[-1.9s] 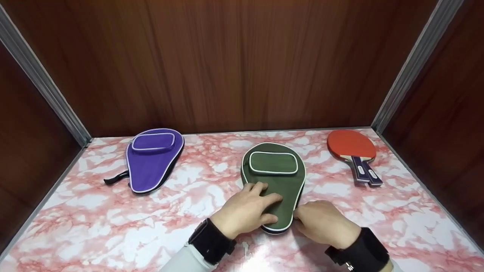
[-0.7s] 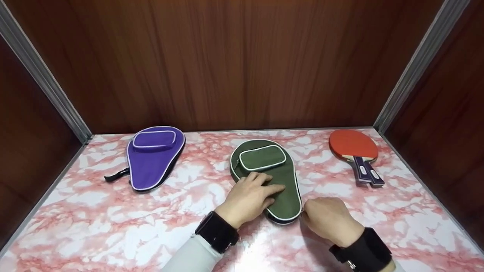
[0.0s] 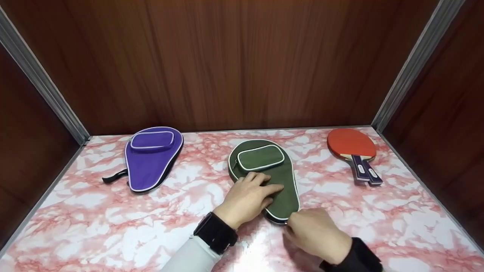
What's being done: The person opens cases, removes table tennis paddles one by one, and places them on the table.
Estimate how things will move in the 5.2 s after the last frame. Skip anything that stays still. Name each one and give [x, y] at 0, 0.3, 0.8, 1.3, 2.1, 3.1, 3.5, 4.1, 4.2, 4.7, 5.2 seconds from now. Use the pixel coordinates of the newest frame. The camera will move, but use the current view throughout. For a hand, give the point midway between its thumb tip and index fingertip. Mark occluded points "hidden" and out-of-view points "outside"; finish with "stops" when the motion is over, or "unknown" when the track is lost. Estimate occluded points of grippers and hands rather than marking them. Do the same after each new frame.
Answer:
green paddle case: [266, 180] [266, 179] [266, 179] [267, 179] [263, 188] [261, 188] [261, 188] [260, 184] [258, 184] [245, 192] [235, 193]
left hand: [281, 190] [281, 190] [281, 190] [280, 189] [272, 196] [274, 195] [273, 192] [266, 183] [262, 183] [236, 186] [224, 190]
right hand: [295, 229] [287, 228] [277, 224] [277, 226] [301, 189] unknown

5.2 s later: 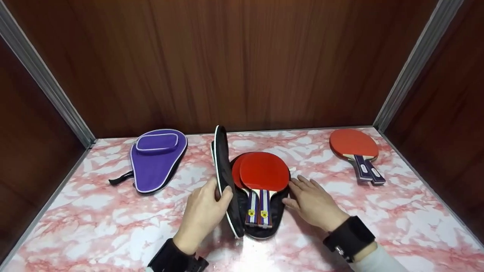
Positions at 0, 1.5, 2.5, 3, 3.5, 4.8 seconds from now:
red paddle with striped handle: [265, 181] [258, 181] [270, 173] [300, 151] [302, 153] [302, 154]
left hand: [229, 190] [234, 203] stops
right hand: [290, 188] [270, 203] [286, 193] [312, 172] stops

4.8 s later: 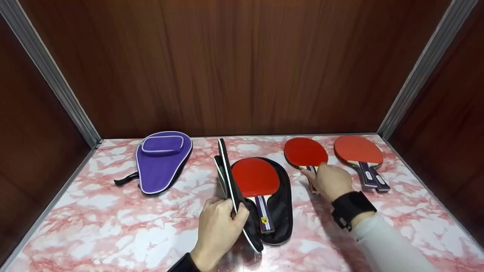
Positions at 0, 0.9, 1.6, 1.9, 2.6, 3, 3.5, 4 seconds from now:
red paddle with striped handle: [257, 187] [258, 187] [258, 186] [258, 187] [258, 186] [258, 186] [259, 185] [270, 178]
right hand: [314, 175] [267, 203] [265, 209] [267, 213] [267, 212] [267, 212] [270, 211] [284, 204]

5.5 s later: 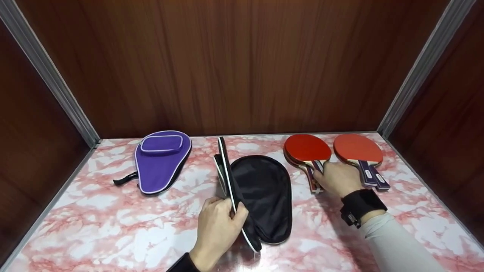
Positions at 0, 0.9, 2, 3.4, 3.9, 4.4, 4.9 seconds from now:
green paddle case: [253, 196] [254, 196] [262, 188] [263, 197] [262, 194] [247, 179] [237, 164]
left hand: [240, 209] [241, 209] [280, 194] [291, 219] [283, 219] [267, 197] [256, 185]
right hand: [325, 175] [323, 175] [313, 175] [308, 186] [304, 188] stops

